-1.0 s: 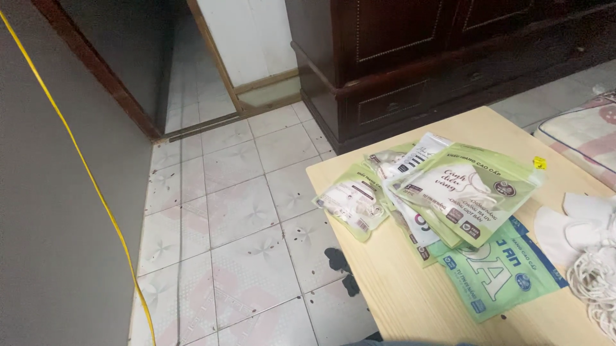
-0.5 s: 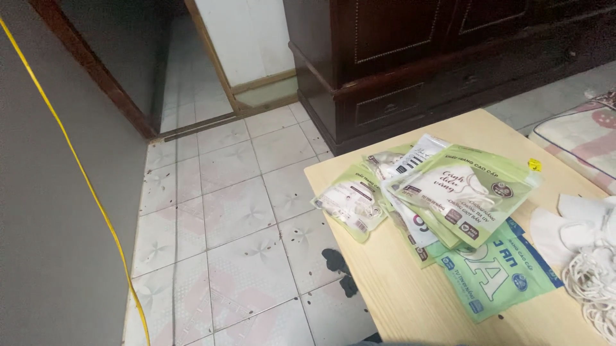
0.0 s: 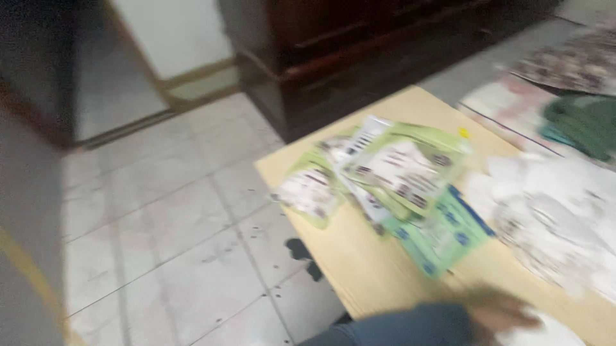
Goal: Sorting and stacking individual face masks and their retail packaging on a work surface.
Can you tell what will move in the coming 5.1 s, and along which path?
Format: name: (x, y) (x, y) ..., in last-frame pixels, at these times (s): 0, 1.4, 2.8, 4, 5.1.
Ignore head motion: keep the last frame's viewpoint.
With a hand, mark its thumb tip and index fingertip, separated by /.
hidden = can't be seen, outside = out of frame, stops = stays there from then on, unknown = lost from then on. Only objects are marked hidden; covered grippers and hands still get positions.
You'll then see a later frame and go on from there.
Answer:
stack of white face masks: (544, 334) outside outside outside outside
white folded face mask: hidden outside outside (508, 270) outside
left hand: (538, 319)/(530, 303) (546, 325)/(548, 321) outside/(561, 345) (488, 250)/(503, 262) (536, 320)/(535, 321)
right hand: (544, 302)/(559, 306) outside outside outside outside

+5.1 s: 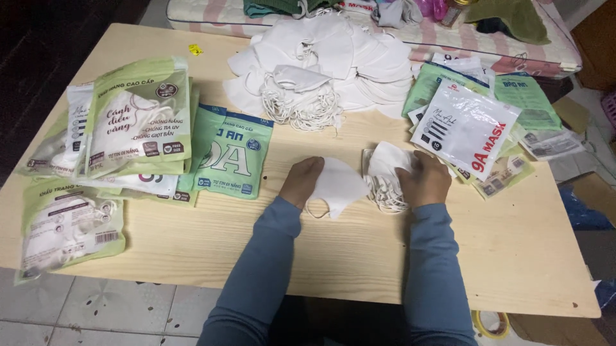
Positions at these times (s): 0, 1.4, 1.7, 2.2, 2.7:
white folded face mask: (392, 161) (344, 190) (342, 184) (340, 185) (320, 178)
white folded face mask: hidden (400, 165) (400, 165) (396, 164) (351, 180)
right hand: (395, 171)/(415, 153) (366, 169)/(366, 169) (408, 160)/(422, 147) (406, 163)/(420, 152) (367, 168)/(374, 166)

